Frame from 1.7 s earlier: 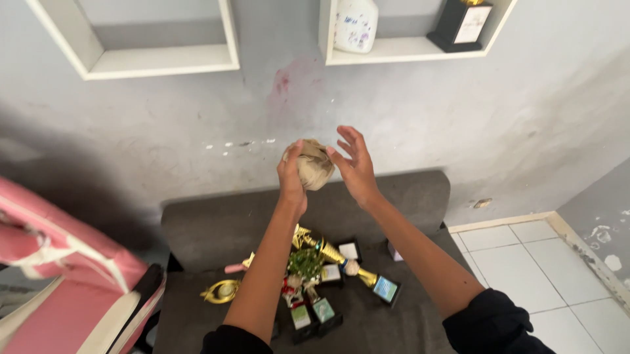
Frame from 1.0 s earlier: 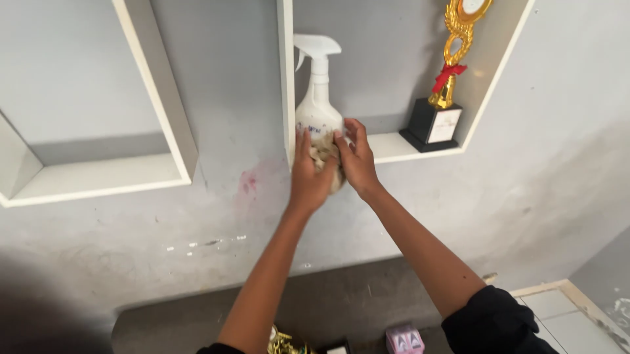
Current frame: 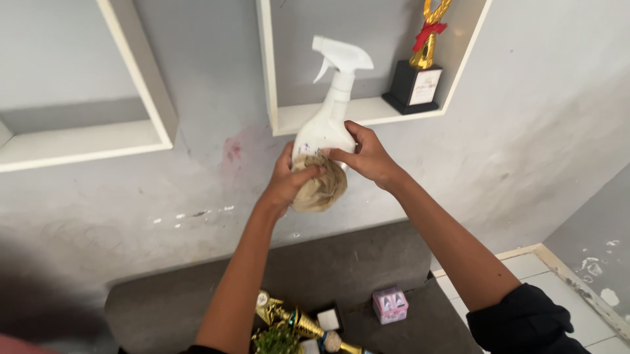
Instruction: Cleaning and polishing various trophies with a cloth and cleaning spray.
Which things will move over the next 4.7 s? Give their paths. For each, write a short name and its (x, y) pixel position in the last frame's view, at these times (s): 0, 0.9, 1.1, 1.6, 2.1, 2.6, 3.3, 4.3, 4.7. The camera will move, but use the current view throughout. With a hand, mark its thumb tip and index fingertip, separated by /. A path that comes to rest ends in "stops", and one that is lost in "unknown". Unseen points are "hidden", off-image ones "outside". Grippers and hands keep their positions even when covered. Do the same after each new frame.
beige cloth: (319, 184) (290, 278) (275, 307) (262, 316) (266, 313) (301, 295) (304, 190) (294, 98) (304, 112)
white spray bottle: (330, 118) (353, 277) (349, 286) (332, 290) (342, 295) (352, 289) (338, 167) (312, 56) (305, 58)
left hand: (321, 169)/(312, 144) (272, 286)/(278, 274) (250, 306)/(264, 288) (239, 317)/(254, 297) (244, 313)/(258, 292) (305, 289)/(297, 273) (336, 198)/(319, 184) (304, 99)/(281, 73) (312, 111)/(287, 83)
right hand: (328, 152)/(328, 130) (318, 274)/(315, 265) (321, 287)/(323, 283) (316, 296)/(314, 292) (315, 296)/(313, 292) (319, 263)/(320, 263) (335, 192)/(334, 161) (315, 88)/(323, 64) (313, 105)/(324, 66)

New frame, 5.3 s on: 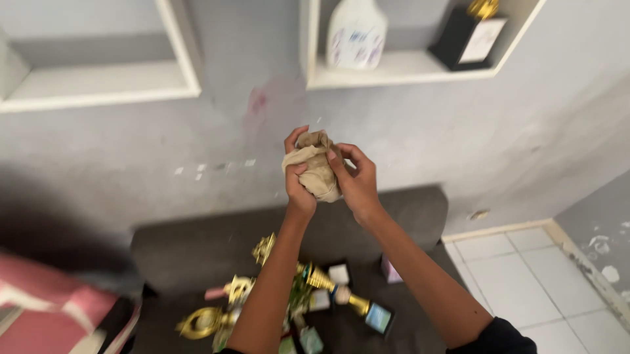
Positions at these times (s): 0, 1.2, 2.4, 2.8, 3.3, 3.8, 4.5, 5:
beige cloth: (315, 167) (308, 317) (266, 323) (274, 345) outside outside (256, 317) (276, 308)
silver star trophy with green ribbon: hidden (254, 341) (254, 341) (254, 341) (252, 346) outside (217, 321) (228, 308)
left hand: (303, 163)/(305, 128) (297, 316)/(294, 306) (235, 350)/(211, 333) outside outside outside outside/(219, 337) (219, 342)/(226, 325)
right hand: (333, 152)/(329, 147) (302, 305)/(316, 279) (260, 327)/(265, 305) (269, 351)/(275, 335) outside/(267, 352) outside/(251, 349) (249, 316)/(252, 302) (272, 309)/(275, 292)

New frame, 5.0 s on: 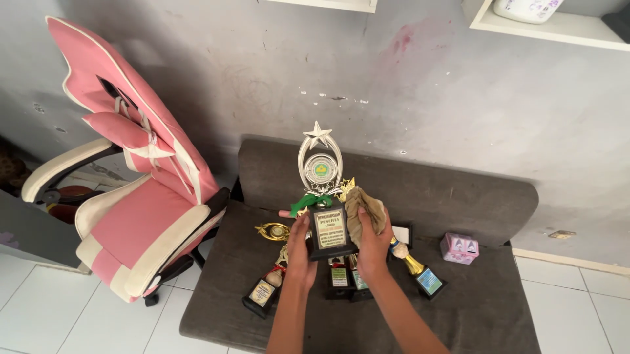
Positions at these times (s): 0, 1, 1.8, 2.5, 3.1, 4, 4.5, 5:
beige cloth: (363, 211) (290, 202) (290, 226) (282, 214) (259, 232) (238, 261) (260, 243) (266, 244)
silver star trophy with green ribbon: (324, 195) (305, 176) (286, 181) (298, 186) (291, 189) (282, 212) (283, 216) (284, 217)
left hand: (304, 220)/(309, 212) (278, 217)/(296, 200) (262, 220)/(280, 202) (265, 220)/(288, 212) (257, 225)/(278, 218) (250, 254)/(271, 245) (254, 254)/(276, 244) (255, 252)/(278, 243)
right hand: (361, 210)/(365, 199) (285, 225)/(290, 200) (286, 231)/(287, 209) (285, 223)/(284, 199) (267, 230)/(262, 212) (237, 260)/(237, 243) (256, 252)/(246, 237) (270, 251)/(269, 228)

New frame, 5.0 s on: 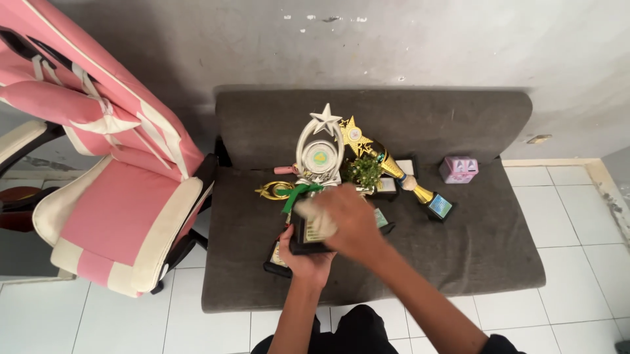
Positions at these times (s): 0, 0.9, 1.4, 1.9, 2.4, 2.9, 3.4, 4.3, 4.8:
beige cloth: (316, 218) (326, 239) (342, 200) (316, 231) (308, 237) (311, 237) (315, 234) (317, 221) (307, 230)
silver star trophy with green ribbon: (317, 182) (315, 176) (322, 167) (308, 165) (293, 159) (290, 159) (288, 157) (290, 161) (296, 161)
left hand: (288, 227)/(309, 211) (285, 217)/(308, 201) (291, 208)/(318, 196) (283, 208)/(303, 190) (275, 210)/(292, 195) (272, 210)/(288, 193) (272, 207)/(291, 190) (270, 211)/(283, 190) (273, 212)/(287, 194)
right hand: (320, 224)/(318, 200) (332, 243)/(317, 226) (341, 213)/(325, 199) (327, 232)/(316, 213) (315, 242)/(301, 219) (318, 246)/(303, 219) (313, 244)/(302, 218) (326, 227)/(313, 204) (310, 235)/(302, 213)

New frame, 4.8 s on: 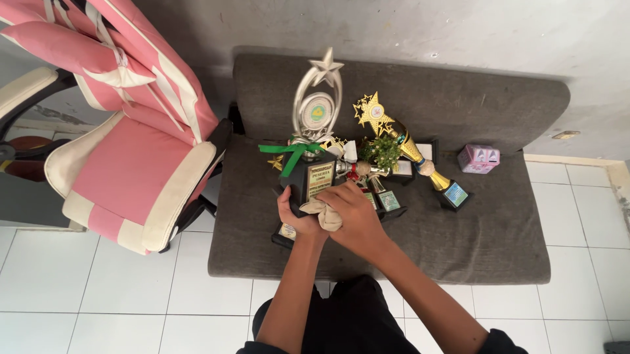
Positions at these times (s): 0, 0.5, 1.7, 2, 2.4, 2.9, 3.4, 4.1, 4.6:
beige cloth: (323, 213) (320, 214) (327, 212) (321, 216) (341, 211) (332, 213) (340, 215) (350, 211) (336, 212)
silver star trophy with green ribbon: (314, 139) (313, 140) (312, 146) (315, 143) (314, 142) (322, 139) (314, 144) (320, 145) (335, 142)
left hand: (285, 190)/(301, 173) (284, 190)/(300, 176) (286, 194)/(302, 178) (288, 193)/(303, 178) (287, 191)/(306, 178) (291, 188)/(309, 171) (286, 192)/(306, 174) (294, 191)/(312, 171) (304, 187)/(323, 169)
right hand: (325, 218)/(320, 196) (326, 218)/(319, 197) (333, 217)/(328, 197) (323, 218)/(319, 199) (343, 219)/(337, 196) (333, 215)/(329, 195) (344, 220)/(335, 198) (353, 216)/(346, 195) (335, 218)/(332, 197)

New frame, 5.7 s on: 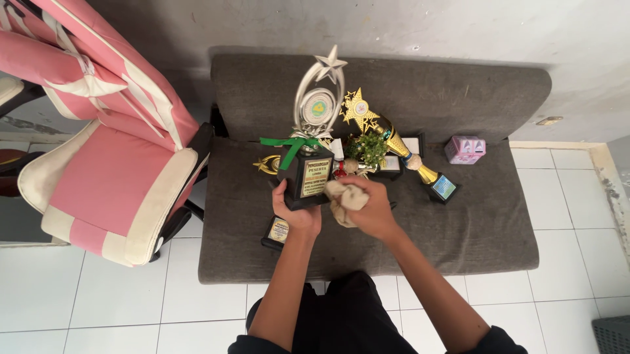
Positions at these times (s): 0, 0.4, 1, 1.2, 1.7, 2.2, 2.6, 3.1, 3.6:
beige cloth: (345, 201) (329, 208) (324, 206) (328, 207) (318, 210) (339, 200) (356, 182) (334, 191) (333, 187)
silver star trophy with green ribbon: (313, 134) (318, 139) (313, 136) (310, 138) (313, 143) (306, 140) (318, 121) (337, 127) (331, 136)
left hand: (281, 184)/(298, 167) (283, 184)/(300, 168) (283, 183)/(300, 168) (280, 186)/(295, 171) (282, 188)/(293, 173) (270, 186)/(286, 169) (292, 172)/(306, 161) (305, 176)/(320, 166) (297, 183)/(313, 173)
right hand: (339, 196)/(338, 182) (329, 211)/(320, 193) (321, 213)/(317, 189) (332, 212)/(321, 192) (316, 217)/(312, 193) (332, 206)/(331, 188) (350, 169)/(353, 161) (332, 195)/(326, 175) (331, 194)/(321, 174)

